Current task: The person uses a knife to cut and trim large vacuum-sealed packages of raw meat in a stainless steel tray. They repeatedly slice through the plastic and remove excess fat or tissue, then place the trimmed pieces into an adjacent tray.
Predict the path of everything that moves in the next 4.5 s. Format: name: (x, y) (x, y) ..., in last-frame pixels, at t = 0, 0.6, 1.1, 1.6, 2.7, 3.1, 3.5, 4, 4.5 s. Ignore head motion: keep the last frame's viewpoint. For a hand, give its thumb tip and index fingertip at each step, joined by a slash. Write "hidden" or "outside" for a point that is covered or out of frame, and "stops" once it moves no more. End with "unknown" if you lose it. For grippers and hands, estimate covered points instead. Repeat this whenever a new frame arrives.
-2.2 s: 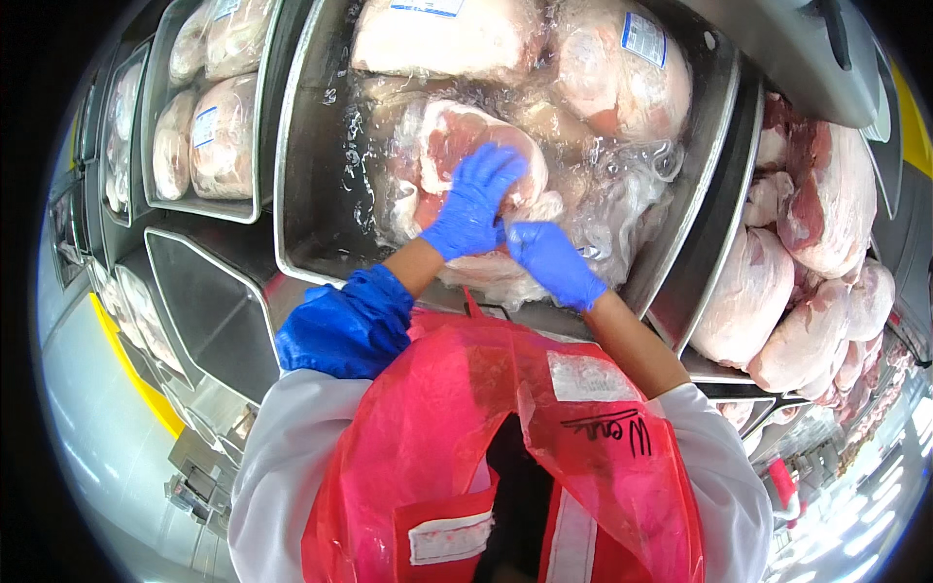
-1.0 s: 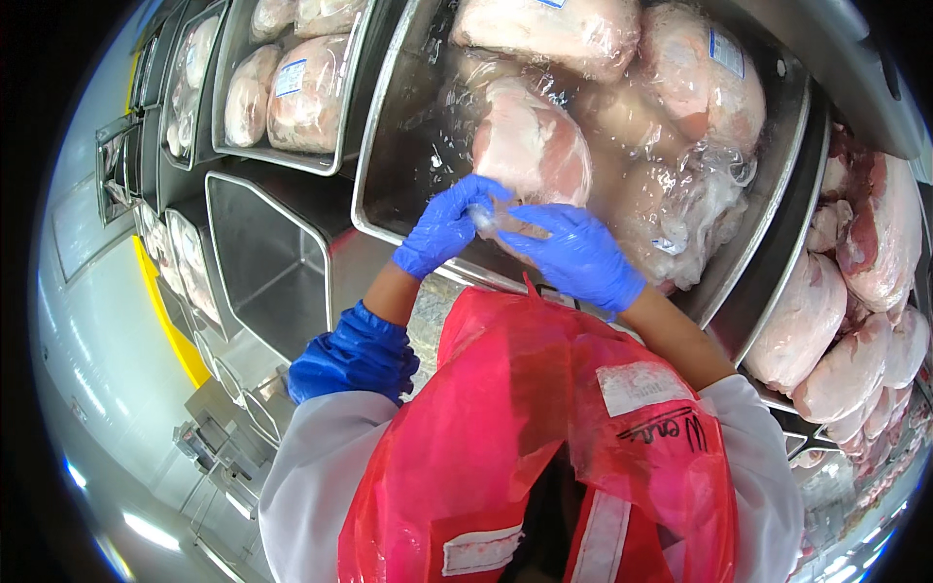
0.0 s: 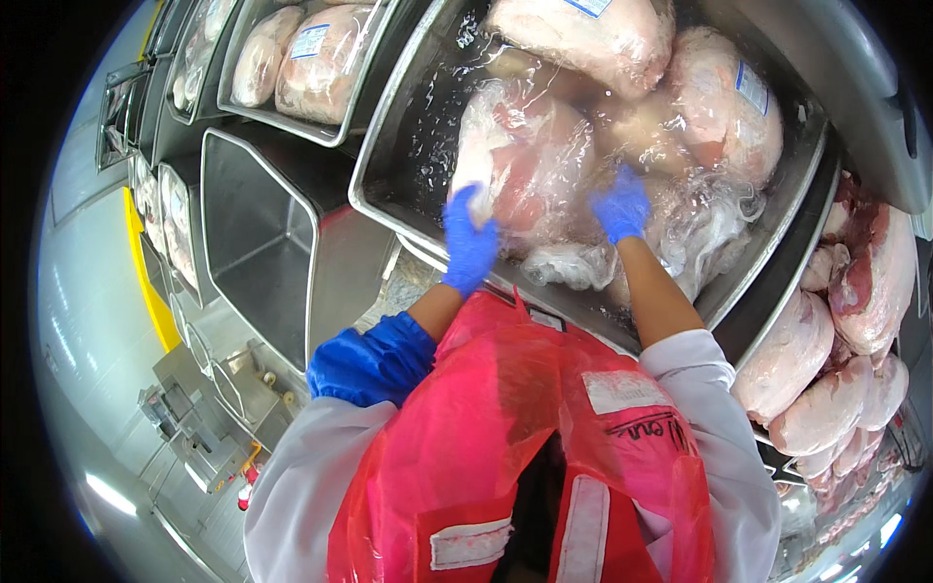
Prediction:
raw pork cut with white fat: (522, 163) (527, 168) (554, 153) (587, 161) (603, 186) (618, 204) (595, 184) (566, 155) (534, 129)
clear plastic meat wrapping: (561, 265) (533, 271) (519, 268) (568, 255) (634, 290) (644, 292) (610, 285) (533, 244) (515, 228)
left hand: (497, 226)/(485, 195) (492, 206)/(467, 195) (523, 247)/(522, 228) (567, 259)/(572, 247) (623, 242)/(646, 233) (584, 259)/(583, 269) (564, 235)/(565, 242) (524, 192)/(522, 195) (522, 103)/(517, 107)
right hand: (592, 191)/(609, 167) (529, 260)/(532, 244) (518, 304)/(516, 307) (575, 247)/(569, 250) (610, 283)/(604, 285) (570, 298)/(574, 296) (721, 211)/(722, 175) unknown

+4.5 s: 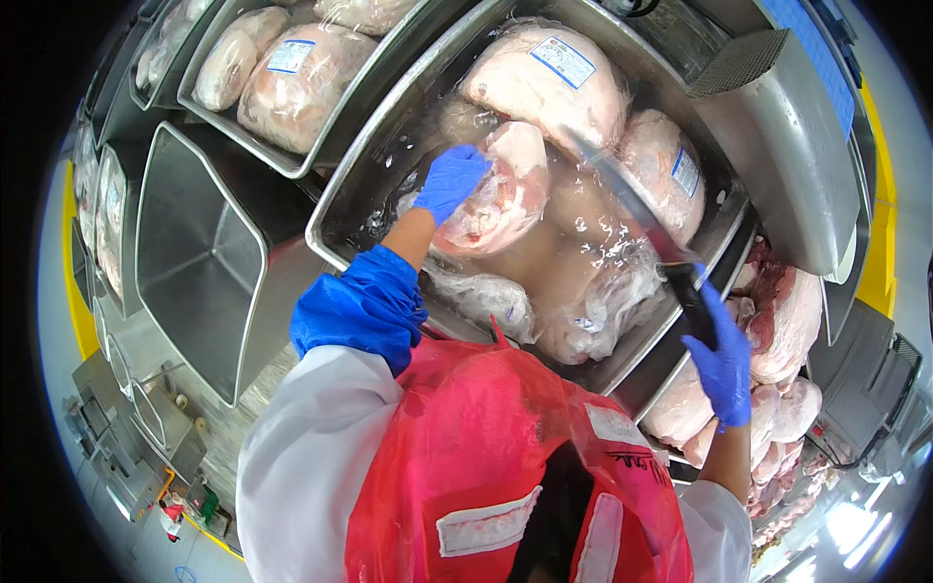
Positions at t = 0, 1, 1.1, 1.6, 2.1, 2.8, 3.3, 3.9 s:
raw pork cut with white fat: (493, 194) (457, 189) (453, 192) (456, 196) (466, 193) (466, 186) (468, 189) (477, 190)
long knife with black handle: (653, 233) (545, 208) (543, 210) (532, 230) (559, 201) (553, 218) (543, 234) (564, 232)
clear plastic meat wrapping: (478, 291) (440, 262) (440, 267) (433, 265) (435, 264) stops
left hand: (488, 169)/(480, 170) (438, 160)/(430, 144) (429, 174)/(423, 154) (437, 179)/(432, 161) (445, 180)/(449, 157) (447, 179)/(451, 152) (446, 187)/(451, 155) (454, 191)/(460, 153)
right hand: (695, 335)/(710, 281) (619, 276)/(588, 213) (627, 275)/(583, 213) (581, 314)/(570, 257) (623, 262)/(603, 206) (602, 284)/(595, 227) (580, 301)/(580, 249) (614, 312)/(608, 249)

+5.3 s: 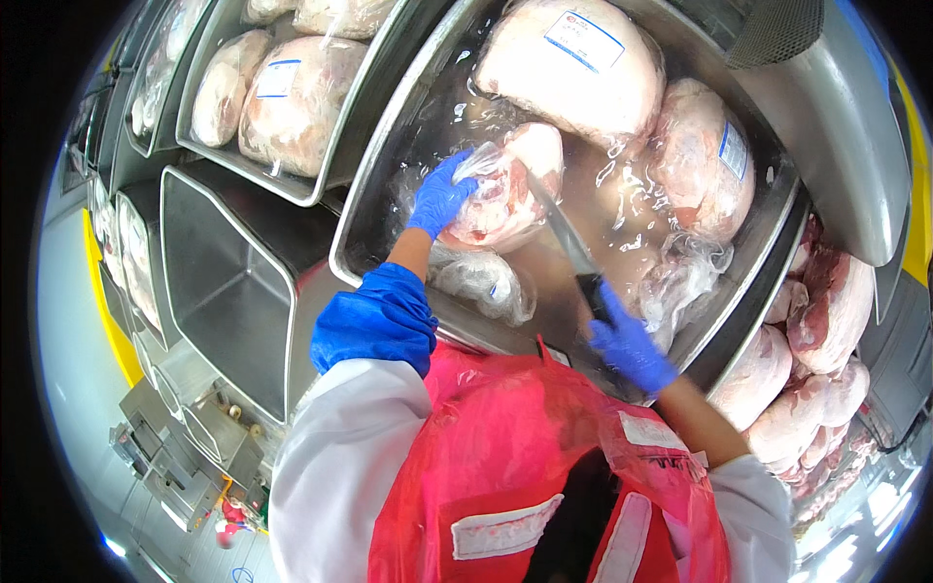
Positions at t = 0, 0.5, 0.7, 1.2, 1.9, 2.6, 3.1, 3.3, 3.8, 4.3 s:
raw pork cut with white fat: (504, 189) (498, 192) (494, 199) (485, 198) (496, 200) (524, 194) (523, 194) (517, 191) (520, 190) (511, 192)
long knife with black handle: (573, 248) (568, 244) (553, 257) (561, 240) (582, 247) (609, 252) (640, 242) (625, 233) (629, 223) (590, 235)
left hand: (479, 190)/(468, 153) (469, 199)/(458, 163) (469, 205)/(455, 165) (462, 205)/(451, 163) (442, 177)/(454, 177) (470, 167)/(481, 169) (459, 164)/(471, 166) (459, 160)/(471, 164) (464, 160)/(474, 165) (457, 168)/(464, 173)
right hand: (595, 326)/(601, 284) (591, 319)/(599, 280) (573, 331)/(584, 296) (602, 312)/(601, 263) (616, 321)/(622, 280) (631, 326)/(643, 287) (686, 318)/(681, 274) (670, 299)/(667, 260) (670, 303)/(664, 254) (606, 311)/(611, 289)

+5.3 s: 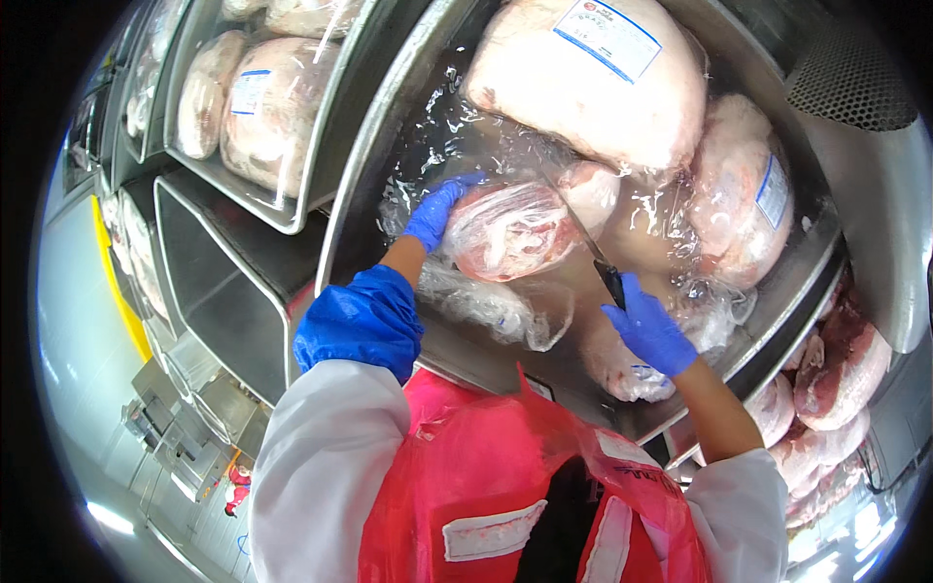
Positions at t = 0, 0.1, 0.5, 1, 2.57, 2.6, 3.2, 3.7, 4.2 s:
raw pork cut with white fat: (525, 223) (533, 228) (548, 236) (561, 252) (513, 401) stops
long knife with black handle: (588, 242) (611, 247) (646, 261) (613, 270) (932, 313) stops
clear plastic meat wrapping: (485, 305) (490, 309) (494, 311) (515, 331) (406, 297) (404, 297) (528, 267) (696, 293) (455, 217)
left hand: (474, 201)/(480, 178) (478, 206)/(483, 183) (506, 202)/(506, 182) (573, 219)/(573, 210) (331, 264)/(334, 254) (334, 265)/(339, 250) (459, 316)/(451, 251) (516, 174)/(493, 113) (304, 292)/(282, 94)
right hand: (611, 310)/(625, 296) (649, 329)/(655, 295) (664, 344)/(670, 318) (625, 347)/(636, 323) (562, 322)/(586, 285) (525, 337)/(547, 302) (582, 274)/(576, 246) (743, 550)/(810, 512) (593, 283)/(636, 225)

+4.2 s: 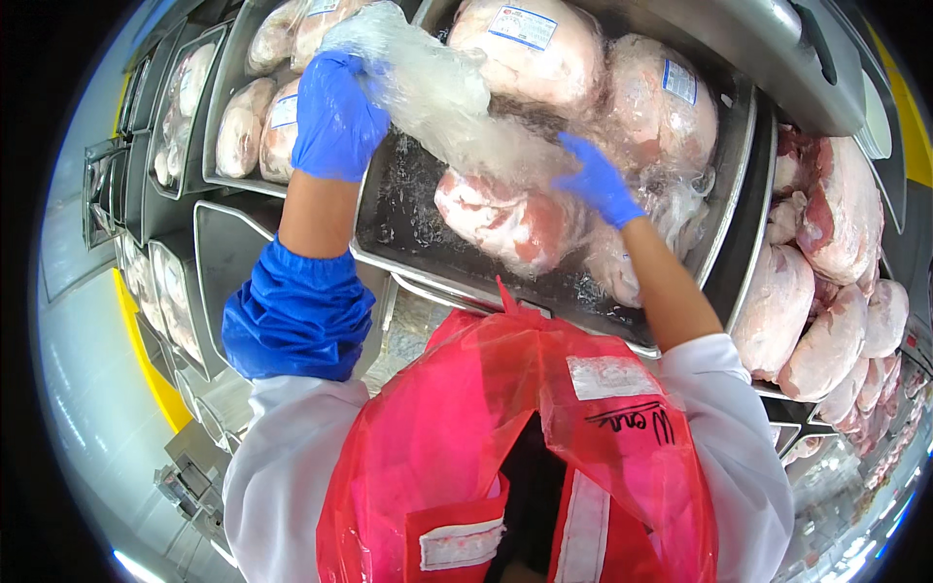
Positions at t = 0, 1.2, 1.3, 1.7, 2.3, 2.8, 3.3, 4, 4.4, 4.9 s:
raw pork cut with white fat: (513, 219) (513, 219) (513, 219) (534, 172) (518, 159) stops
long knife with black handle: (816, 44) (816, 44) (816, 44) (816, 44) (816, 44) (816, 44) (816, 44) (816, 44) (836, 73) (630, 239)
clear plastic meat wrapping: (434, 95) (447, 113) (448, 123) (450, 133) (450, 144) (446, 153) (456, 132) (446, 147) (440, 156) (421, 203)
left hand: (379, 40)/(371, 15) (471, 159)/(467, 139) (460, 147)/(464, 138) (441, 153)/(443, 152) (431, 157)/(438, 159) (437, 176)/(448, 167) (453, 170)/(436, 115) (462, 169)/(448, 170) (451, 174)/(443, 177) (433, 219)/(431, 219)
right hand: (554, 169)/(573, 125) (426, 189)/(426, 158) (502, 166)/(507, 136) (486, 190)/(490, 187) (552, 250)/(549, 238) (457, 202)/(452, 148) (465, 167)/(471, 142) (694, 14)/outside (831, 85)/(832, 78) (674, 315)/(679, 283)

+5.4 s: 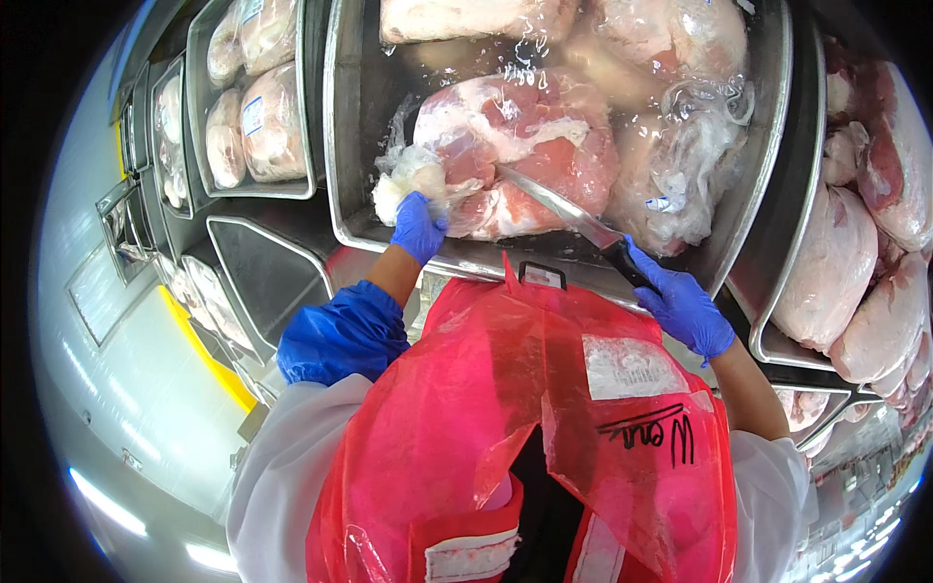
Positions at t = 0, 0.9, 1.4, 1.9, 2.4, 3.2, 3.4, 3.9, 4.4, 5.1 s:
raw pork cut with white fat: (513, 153) (563, 131) (530, 102) (491, 100) (497, 114) (461, 113) (471, 117) (484, 125) (466, 131) (477, 137)
long knife with black handle: (583, 223) (564, 186) (580, 182) (575, 212) (592, 205) (612, 226) (616, 234) (619, 238) (613, 223) hidden
clear plastic meat wrapping: (413, 182) (436, 181) (457, 209) (454, 204) (457, 210) (427, 196) (423, 197) (432, 199) (444, 206) (440, 211)
left hand: (422, 190)/(425, 186) (451, 182)/(456, 180) (474, 226)/(484, 222) (486, 230)/(498, 220) (483, 224)/(490, 224) (507, 193)/(497, 183) (503, 217)/(495, 210) (515, 214)/(506, 212) (485, 221)/(484, 221) (492, 232)/(492, 220)
right hand: (641, 301)/(636, 249) (634, 244)/(609, 212) (654, 234)/(626, 174) (653, 258)/(623, 222) (671, 260)/(645, 214) (676, 296)/(664, 244) (680, 303)/(668, 252) stops

